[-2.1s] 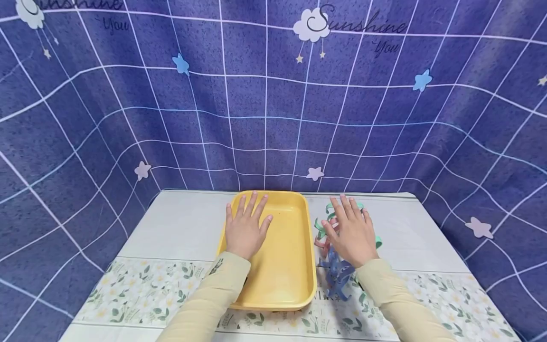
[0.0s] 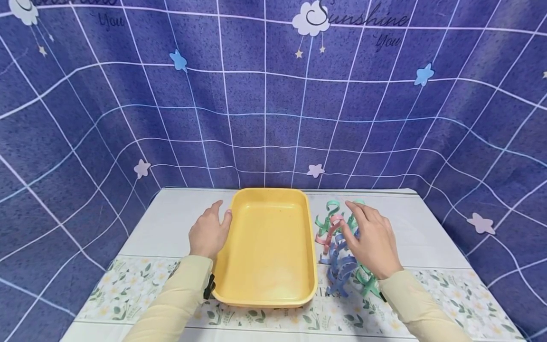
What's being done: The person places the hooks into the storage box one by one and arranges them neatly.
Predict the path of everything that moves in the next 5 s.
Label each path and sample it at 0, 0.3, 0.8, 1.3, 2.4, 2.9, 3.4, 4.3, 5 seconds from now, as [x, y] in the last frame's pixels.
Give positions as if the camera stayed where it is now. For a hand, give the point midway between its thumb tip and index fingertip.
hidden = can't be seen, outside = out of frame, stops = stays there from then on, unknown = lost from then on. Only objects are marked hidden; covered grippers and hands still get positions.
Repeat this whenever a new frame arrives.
left hand: [219, 205] [214, 211] [209, 223] [210, 232] [216, 244] stops
right hand: [339, 211] [343, 213] [352, 213] [358, 218] [372, 229] [373, 240] [372, 249] [375, 266] [380, 265]

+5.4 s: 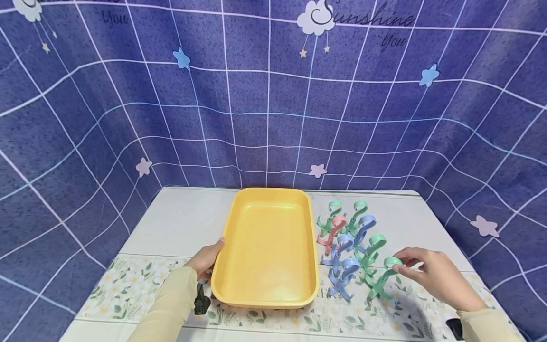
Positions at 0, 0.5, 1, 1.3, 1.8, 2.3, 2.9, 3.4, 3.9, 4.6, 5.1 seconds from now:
green plastic claw hook: [382, 279] [389, 277] [398, 271] [402, 263] [397, 251] [392, 238] [373, 222] [353, 215] [330, 217] [301, 213] [290, 213]
right hand: [386, 265] [393, 261] [404, 253] [408, 245] [405, 230] [400, 216] [378, 200] [356, 193] [330, 194] [300, 194] [286, 194]

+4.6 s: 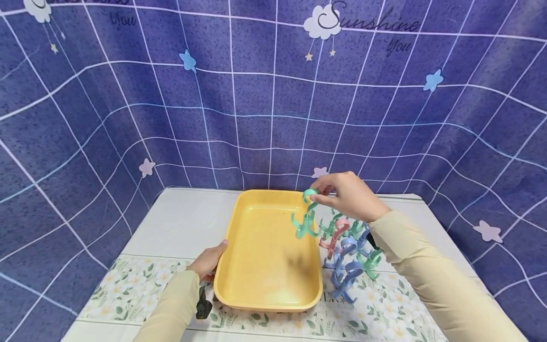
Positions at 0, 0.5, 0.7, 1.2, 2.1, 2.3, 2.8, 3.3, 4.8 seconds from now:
green plastic claw hook: [307, 216] [295, 215] [290, 216] [278, 220] [265, 220] [262, 219] [259, 216] [256, 214] [255, 213]
right hand: [305, 196] [291, 196] [286, 197] [272, 202] [258, 203] [255, 203] [253, 202] [250, 200] [249, 197]

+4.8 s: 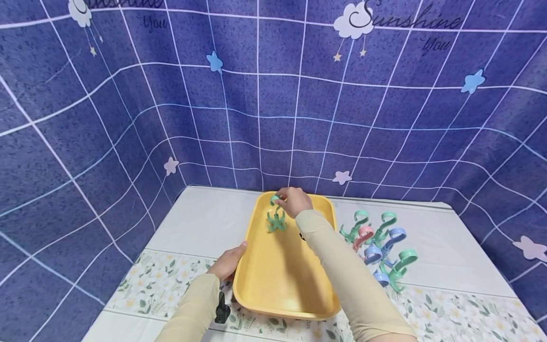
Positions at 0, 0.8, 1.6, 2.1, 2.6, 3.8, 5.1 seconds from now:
right hand: [269, 199] [272, 196] [283, 192] [303, 189] [328, 188] [388, 214] [386, 267]

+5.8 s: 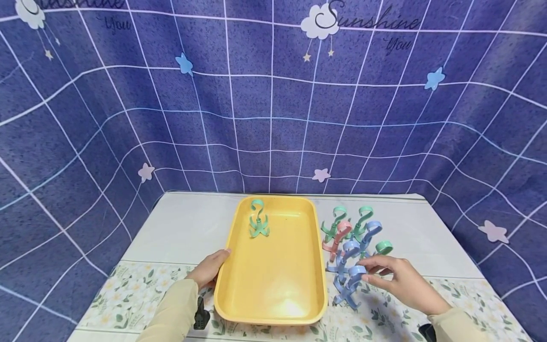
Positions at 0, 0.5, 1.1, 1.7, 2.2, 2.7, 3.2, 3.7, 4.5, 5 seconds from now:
blue plastic claw hook: [349, 287] [349, 287] [352, 288] [353, 279] [350, 265] [343, 253] [335, 242] [323, 232] [304, 223] [293, 221]
right hand: [353, 270] [353, 272] [354, 271] [356, 261] [354, 246] [345, 234] [336, 221] [323, 214] [302, 205] [289, 205]

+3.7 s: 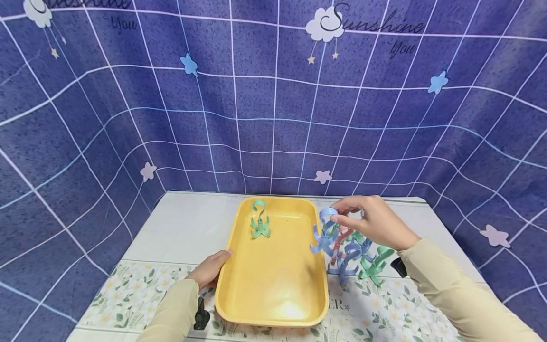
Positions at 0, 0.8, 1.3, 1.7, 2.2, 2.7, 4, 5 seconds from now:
blue plastic claw hook: [326, 234] [307, 224] [295, 222] [288, 219] [283, 219] stops
right hand: [326, 215] [304, 206] [292, 206] [284, 202] [280, 202] [280, 204] [282, 206] [288, 207]

